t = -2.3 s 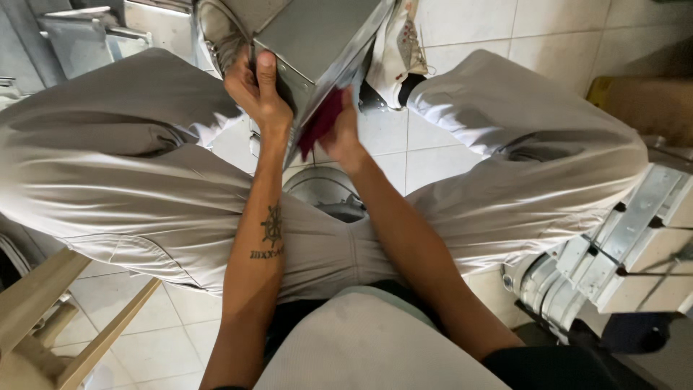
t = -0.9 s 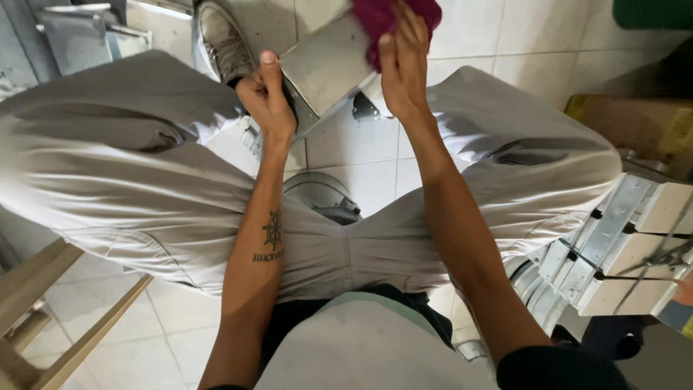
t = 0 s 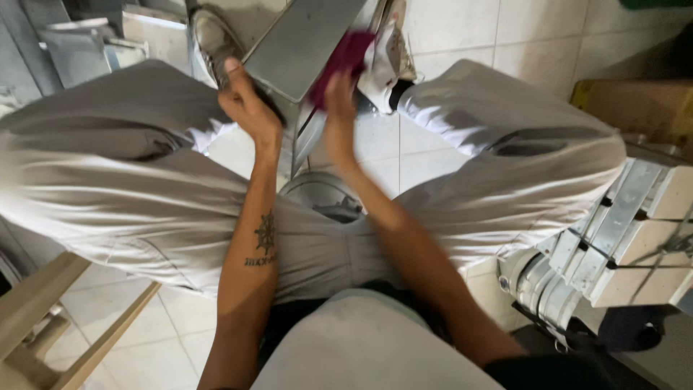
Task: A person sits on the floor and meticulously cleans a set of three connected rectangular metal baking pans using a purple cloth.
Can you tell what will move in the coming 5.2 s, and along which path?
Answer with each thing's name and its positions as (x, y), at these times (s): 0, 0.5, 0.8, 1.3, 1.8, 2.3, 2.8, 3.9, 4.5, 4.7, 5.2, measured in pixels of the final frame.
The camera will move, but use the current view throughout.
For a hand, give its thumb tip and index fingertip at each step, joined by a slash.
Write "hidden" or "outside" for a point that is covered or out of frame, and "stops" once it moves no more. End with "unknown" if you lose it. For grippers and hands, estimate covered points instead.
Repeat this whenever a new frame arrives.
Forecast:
connected metal baking pans: (306, 63) (347, 63) (360, 79) (327, 70) (330, 75) (324, 94) (321, 87) (308, 96) (324, 99) (322, 92) (313, 100)
purple cloth: (342, 65) (321, 26) (326, 24) (351, 105) (372, 115) (341, 59) (336, 71) (323, 44) (328, 65) (327, 85) (318, 89)
left hand: (233, 75)/(245, 111) (291, 118)/(294, 130) (311, 123)/(324, 104) (278, 109)/(285, 136) (286, 101)/(289, 136) (282, 102)/(281, 141) (285, 102)/(288, 140) (291, 113)/(274, 151) (295, 136)/(295, 147) (303, 117)/(303, 125) (306, 115)/(309, 121)
right hand: (334, 94)/(343, 77) (386, 55)/(372, 57) (401, 67)/(395, 73) (372, 93)/(350, 83) (399, 103)/(388, 108) (343, 87)/(341, 86) (338, 100)/(337, 102) (332, 63)/(327, 56) (320, 104)/(314, 97) (321, 127)/(314, 120) (313, 113)/(312, 107)

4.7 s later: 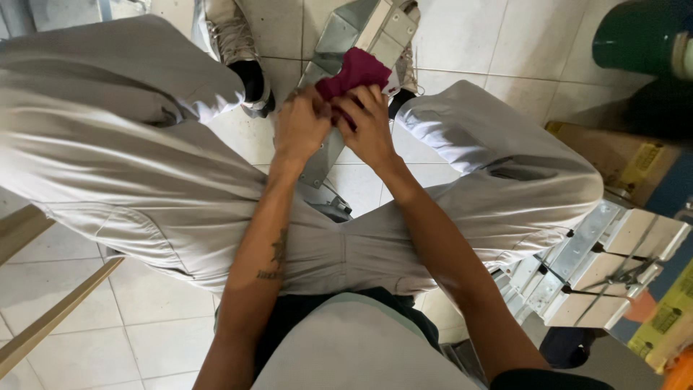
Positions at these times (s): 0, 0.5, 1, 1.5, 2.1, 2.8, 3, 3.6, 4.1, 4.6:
connected metal baking pans: (346, 81) (334, 88) (337, 85) (336, 90) (334, 82) (334, 81) (334, 79) (339, 76) (341, 85) (362, 66)
purple cloth: (354, 76) (346, 77) (349, 99) (363, 88) (377, 39) (386, 21) (362, 52) (356, 104) (374, 114) (396, 90)
right hand: (339, 117)/(334, 108) (337, 101)/(337, 95) (342, 127)/(343, 123) (364, 111)/(360, 106) (380, 54)/(379, 48) (379, 12)/(388, 0) (353, 71)/(355, 71) (357, 128)/(354, 119) (378, 107)/(371, 100) (374, 94)/(378, 94)

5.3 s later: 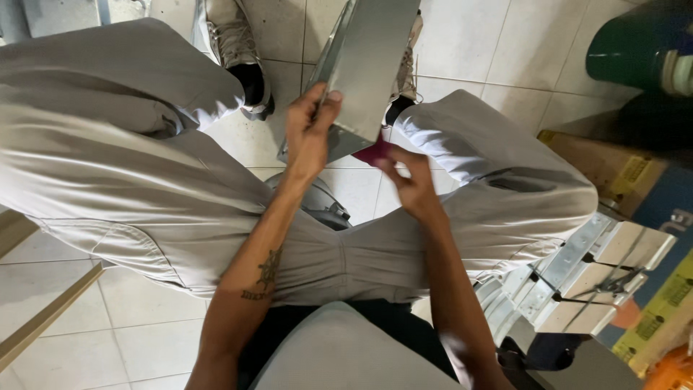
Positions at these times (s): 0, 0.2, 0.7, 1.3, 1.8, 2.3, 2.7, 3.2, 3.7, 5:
connected metal baking pans: (355, 78) (363, 69) (373, 60) (365, 66) (365, 66) (365, 66) (365, 66) (363, 58) (365, 58) (358, 72)
purple cloth: (375, 153) (419, 175) (348, 135) (411, 141) (392, 166) (379, 161) (427, 147) (351, 80) (366, 105) (392, 61)
left hand: (335, 100)/(342, 115) (336, 106)/(332, 125) (333, 107)/(326, 133) (401, 154)/(405, 125) (403, 171)/(414, 142) (405, 168)/(418, 140) (373, 117)/(385, 96) (328, 85)/(331, 97) (350, 93)/(348, 88) (336, 93)/(337, 106)
right hand: (379, 164)/(374, 167) (468, 175)/(460, 180) (339, 161)/(337, 167) (450, 146)/(436, 137) (386, 152)/(382, 143) (365, 197)/(357, 195) (447, 200)/(441, 168) (349, 107)/(357, 89) (365, 135)/(359, 134) (401, 61)/(428, 47)

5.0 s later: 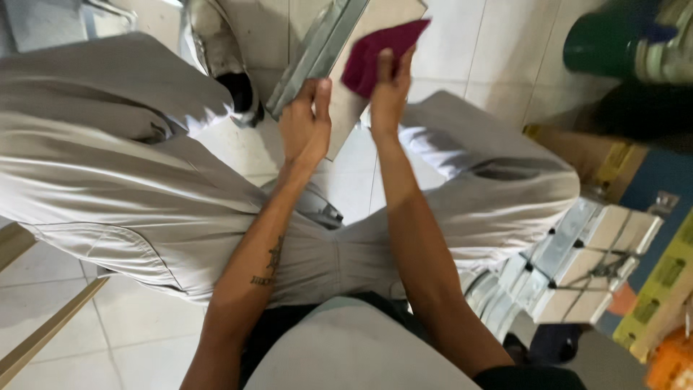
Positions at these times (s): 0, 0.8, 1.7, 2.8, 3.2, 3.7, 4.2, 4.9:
connected metal baking pans: (344, 67) (361, 76) (343, 100) (326, 100) (330, 95) (346, 110) (361, 114) (360, 117)
purple cloth: (377, 56) (388, 108) (359, 129) (342, 163) (376, 147) (401, 71) (416, 75) (358, 107)
left hand: (324, 87)/(326, 102) (322, 114)/(315, 122) (288, 106)/(292, 119) (246, 124)/(252, 139) (257, 131)/(261, 142) (295, 142)/(290, 158) (314, 150)/(322, 161) (300, 156)/(320, 143)
right hand: (385, 55)/(410, 41) (405, 68)/(397, 79) (375, 99)/(353, 87) (354, 137)/(332, 162) (408, 150)/(388, 133) (403, 122)/(402, 88) (426, 89)/(412, 84) (357, 154)/(356, 143)

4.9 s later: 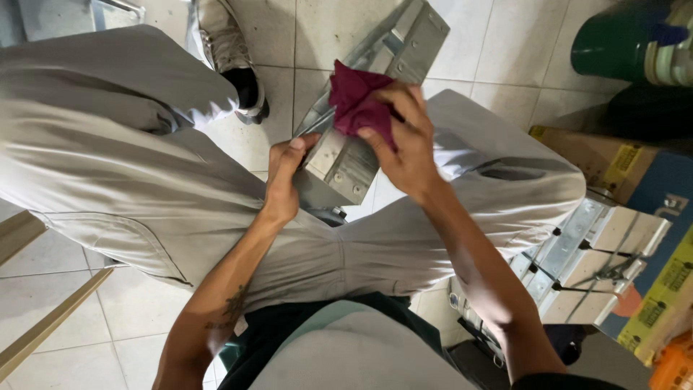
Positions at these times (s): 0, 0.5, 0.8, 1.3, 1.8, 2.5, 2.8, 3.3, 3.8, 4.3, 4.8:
connected metal baking pans: (363, 114) (363, 112) (364, 120) (371, 118) (376, 132) (408, 91) (371, 84) (358, 93) (348, 105) (353, 97) (355, 99)
purple cloth: (361, 103) (410, 72) (402, 48) (491, 19) (441, 21) (540, 9) (457, 25) (429, 33) (378, 92) (369, 96) (386, 85)
left hand: (302, 152)/(323, 140) (307, 152)/(333, 152) (304, 153)/(304, 182) (334, 165)/(311, 191) (328, 167)/(298, 191) (324, 170)/(335, 163) (295, 161)/(311, 150) (294, 159)/(295, 148) (366, 112)/(367, 132) (342, 122)/(330, 145) (326, 110)/(312, 145)
right hand: (359, 149)/(358, 138) (436, 129)/(439, 126) (395, 92)/(389, 78) (514, 47)/(491, 61) (461, 50)/(455, 44) (569, 16)/(541, 7) (494, 37)/(475, 48) (458, 62)/(441, 78) (390, 143)/(388, 148) (368, 154)/(370, 118) (378, 138)/(383, 91)

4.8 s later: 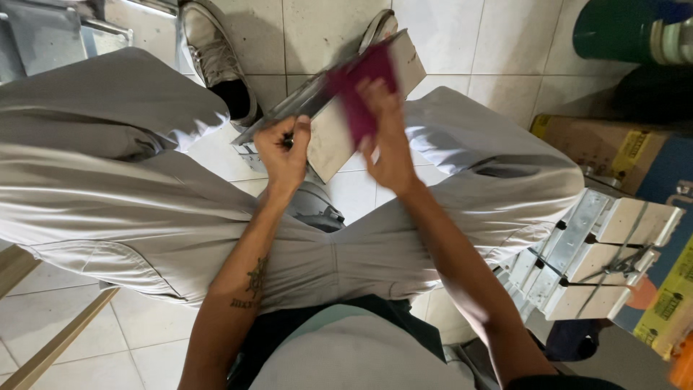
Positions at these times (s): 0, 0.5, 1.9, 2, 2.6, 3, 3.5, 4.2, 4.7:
connected metal baking pans: (334, 108) (327, 109) (348, 95) (346, 93) (336, 86) stops
purple cloth: (364, 92) (388, 60) (395, 78) (389, 85) (357, 133) (371, 97) (375, 87) (355, 120) (374, 86)
left hand: (305, 122)/(294, 157) (302, 116)/(289, 151) (282, 102)/(270, 139) (280, 100)/(272, 137) (271, 92)/(272, 127) (272, 96)/(260, 133) (275, 96)/(264, 134) (283, 96)/(275, 133) (281, 99)/(273, 137)
right hand: (360, 145)/(362, 99) (383, 109)/(392, 74) (396, 93)/(384, 98) (384, 99)/(373, 103) (361, 132)/(368, 120) (390, 84)/(365, 76) (400, 80)/(360, 70) (367, 98)/(344, 91) (388, 112)/(374, 89)

